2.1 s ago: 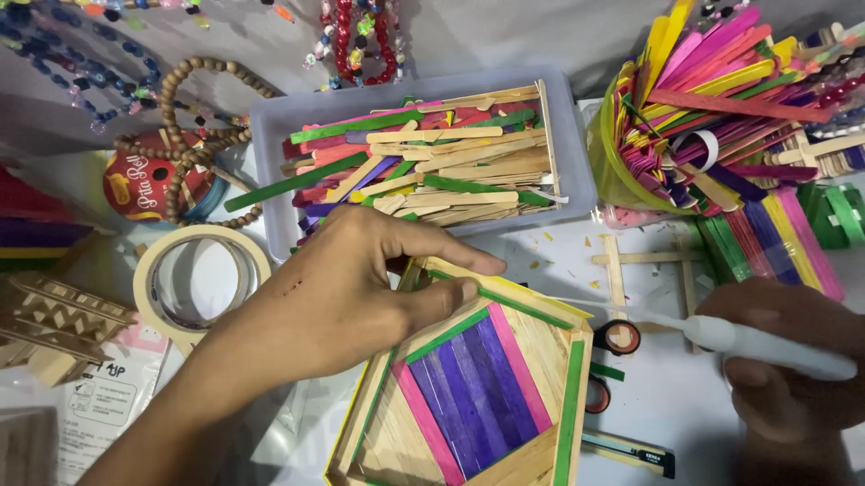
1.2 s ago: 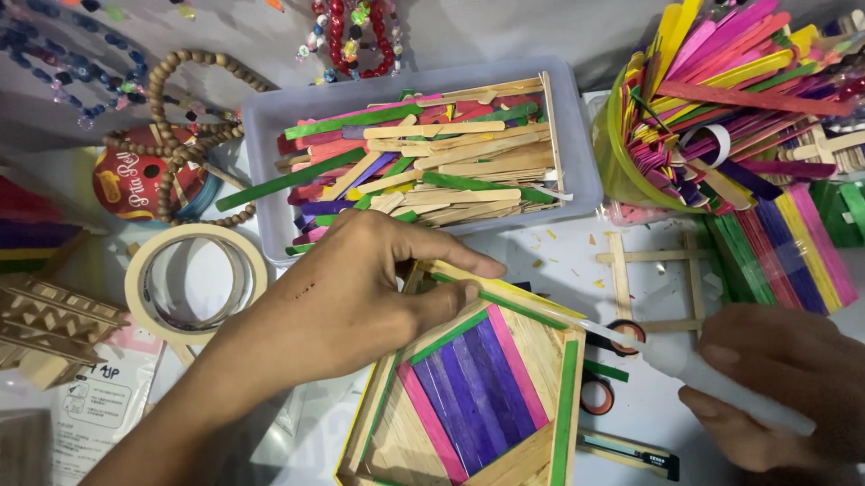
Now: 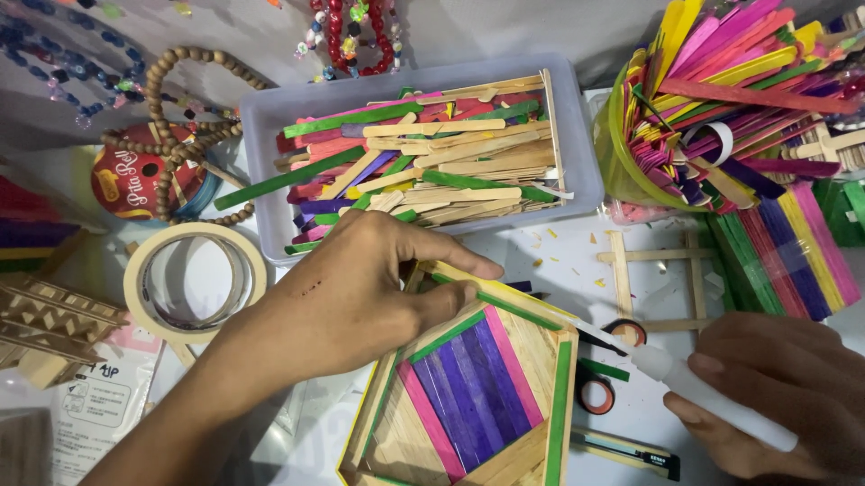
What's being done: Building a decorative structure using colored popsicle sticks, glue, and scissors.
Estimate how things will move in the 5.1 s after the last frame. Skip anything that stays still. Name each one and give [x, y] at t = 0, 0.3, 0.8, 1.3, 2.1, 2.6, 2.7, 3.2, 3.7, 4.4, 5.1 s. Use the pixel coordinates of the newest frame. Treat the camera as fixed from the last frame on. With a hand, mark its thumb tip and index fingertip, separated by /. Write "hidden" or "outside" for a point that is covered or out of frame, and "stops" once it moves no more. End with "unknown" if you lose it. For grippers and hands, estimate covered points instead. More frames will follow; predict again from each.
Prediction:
hexagonal popsicle stick structure: [465, 392] [464, 391] [465, 392] [465, 392] [457, 386] [465, 405] [475, 411] [504, 421] [505, 421] [491, 409] [521, 394]
white glue bottle with long nozzle: [693, 387] [693, 391] [690, 396] [693, 400] [770, 369] [675, 296] [670, 300] [699, 298] [691, 313] [696, 311] [705, 304]
left hand: [464, 297]/[506, 288] [462, 295]/[504, 287] [463, 296]/[504, 288] [462, 297]/[504, 289] [451, 286]/[494, 285] [467, 313]/[514, 297] [477, 321]/[523, 313] [495, 359]/[543, 354] [490, 359]/[548, 351] [487, 334]/[532, 322] [533, 345]/[548, 289]
right hand: [673, 401]/[698, 357] [668, 402]/[698, 364] [661, 398]/[694, 367] [662, 404]/[694, 369] [751, 326]/[715, 368] [658, 319]/[656, 291] [646, 326]/[650, 299] [667, 325]/[673, 295] [663, 337]/[668, 309] [666, 335]/[672, 309] [674, 329]/[666, 303]

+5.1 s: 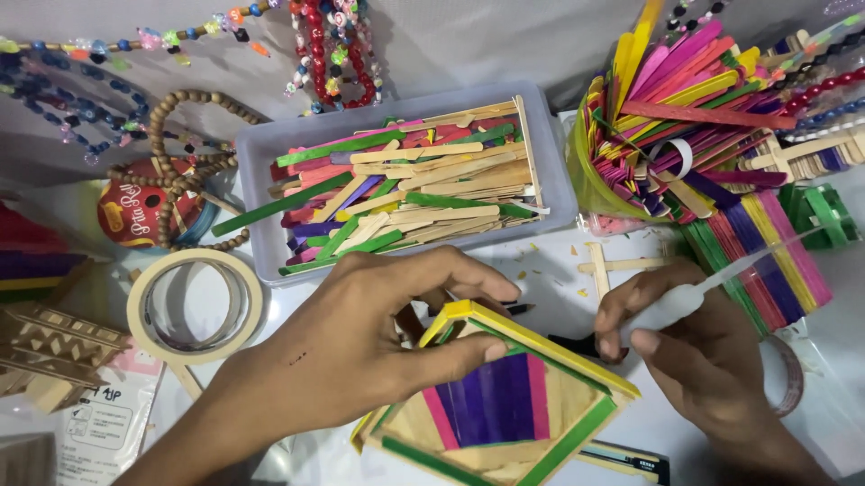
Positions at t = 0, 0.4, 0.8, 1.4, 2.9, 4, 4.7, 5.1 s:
hexagonal popsicle stick structure: [489, 397] [521, 408] [492, 416] [454, 419] [391, 338] [393, 334] [394, 315] [387, 307]
white glue bottle with long nozzle: [669, 308] [669, 317] [679, 325] [683, 331] [762, 359] [743, 387] [793, 336] [839, 243]
left hand: [499, 351]/[512, 299] [484, 355]/[517, 340] [488, 364]/[499, 331] [493, 359]/[520, 324] [449, 291]/[517, 291] [452, 300]/[525, 296] [438, 257]/[508, 278] [385, 207]/[494, 262]
right hand: [642, 334]/[635, 309] [643, 345]/[635, 319] [645, 350]/[639, 286] [625, 369]/[708, 291] [770, 316]/[744, 346] [716, 374]/[743, 402] [812, 309]/[818, 322] outside/[844, 209]

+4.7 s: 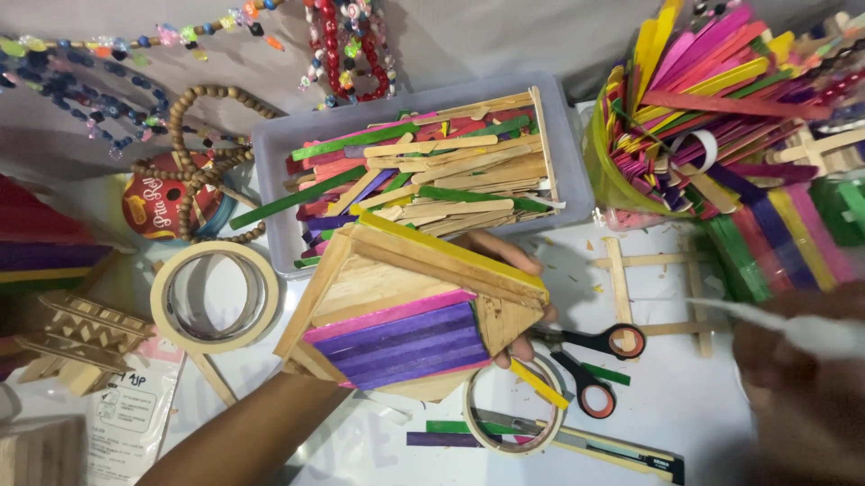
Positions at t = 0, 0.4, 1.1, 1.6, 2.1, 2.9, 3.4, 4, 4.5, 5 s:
hexagonal popsicle stick structure: [412, 311] [405, 301] [407, 325] [411, 337] [413, 340] [418, 332] stops
white glue bottle with long nozzle: [824, 337] outside [774, 283] [756, 298] [755, 313] [746, 320] [741, 317] [740, 319] stops
left hand: [457, 253]/[527, 274] [403, 202]/[513, 258] [445, 243]/[515, 286] [516, 288]/[544, 329] [515, 288]/[543, 331] [492, 286]/[530, 311] [443, 278]/[492, 288] [444, 259]/[492, 283] [448, 276]/[491, 283] [474, 278]/[512, 299]
right hand: [846, 310]/[852, 323] outside [792, 295]/[801, 271] [710, 300]/[720, 296] [734, 321]/[753, 325] [761, 333]/[713, 313] [769, 336]/[737, 291] [756, 332]/[737, 290] [766, 334]/[744, 287] [742, 301]/[718, 347]

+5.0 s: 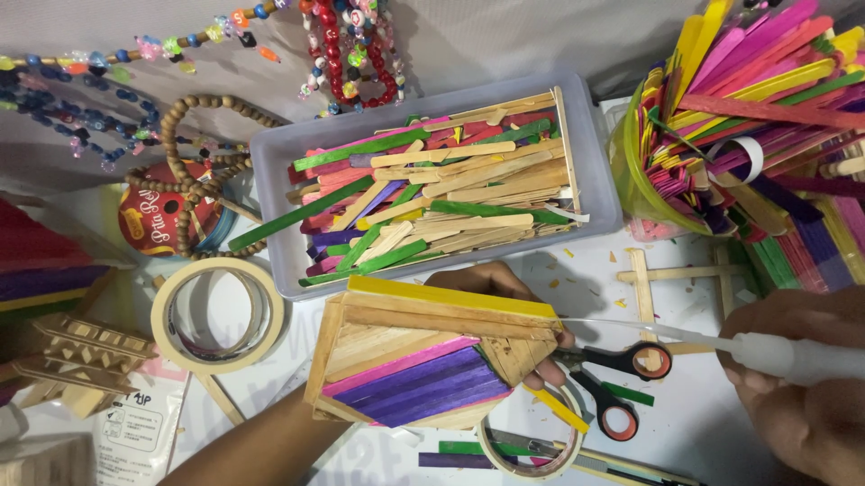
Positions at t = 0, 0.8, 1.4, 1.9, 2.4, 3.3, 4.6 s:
hexagonal popsicle stick structure: [428, 354] [426, 355] [424, 355] [425, 355] [422, 359] [396, 412] [397, 426]
white glue bottle with long nozzle: [791, 356] [789, 359] [785, 358] [785, 360] [820, 350] [815, 391] [806, 398]
left hand: [487, 298]/[528, 322] [525, 307]/[558, 343] [532, 308]/[561, 346] [531, 307]/[562, 346] [518, 317]/[548, 342] [512, 385]/[521, 373] [510, 390]/[512, 368]
right hand: [787, 333]/[757, 380] [789, 340]/[754, 357] [789, 340]/[742, 354] [761, 346]/[740, 371] [782, 347]/[800, 380] [733, 389]/[784, 423] [779, 392]/[767, 426]

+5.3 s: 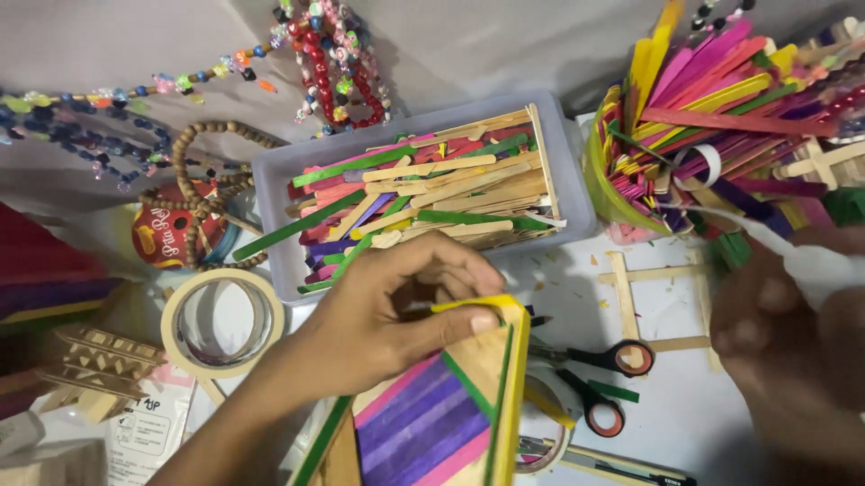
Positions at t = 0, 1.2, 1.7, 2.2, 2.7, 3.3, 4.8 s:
hexagonal popsicle stick structure: [430, 412] [501, 422] [483, 444] [477, 422] [488, 425] [468, 413] [477, 406]
white glue bottle with long nozzle: [824, 274] [767, 276] [804, 279] [802, 299] [731, 307] [766, 294] [800, 418]
left hand: [491, 325]/[497, 288] [463, 331]/[477, 309] [461, 383]/[497, 355] [503, 381]/[535, 381] outside/[527, 408] [485, 445]/[524, 405] [513, 448]/[553, 398]
right hand: [825, 301]/[793, 257] [749, 313]/[744, 292] [819, 310]/[784, 283] [824, 318]/[792, 272] [746, 326]/[714, 284] [781, 318]/[754, 269] [723, 413]/[799, 448]

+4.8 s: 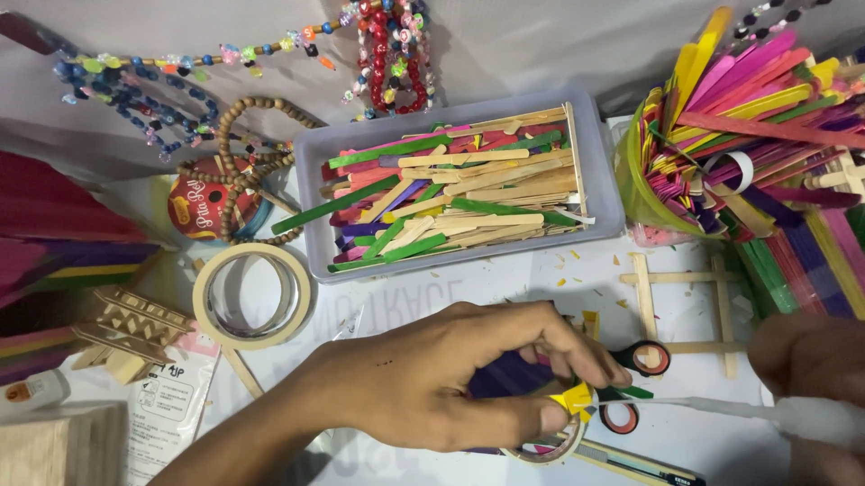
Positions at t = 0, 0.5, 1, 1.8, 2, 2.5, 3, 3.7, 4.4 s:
hexagonal popsicle stick structure: [520, 381] [517, 377] [519, 374] [521, 372] [521, 372] [521, 371] [521, 372] [521, 372] [533, 399]
white glue bottle with long nozzle: [820, 420] [821, 423] [821, 425] [821, 423] [820, 422] [819, 422] [819, 423] [820, 425] [838, 329]
left hand: [557, 420]/[596, 377] [554, 404]/[596, 364] [554, 396]/[601, 372] [556, 395]/[601, 370] [555, 395]/[600, 370] [558, 397]/[602, 372] [557, 398]/[602, 373] [558, 395]/[602, 373] [557, 382]/[607, 330]

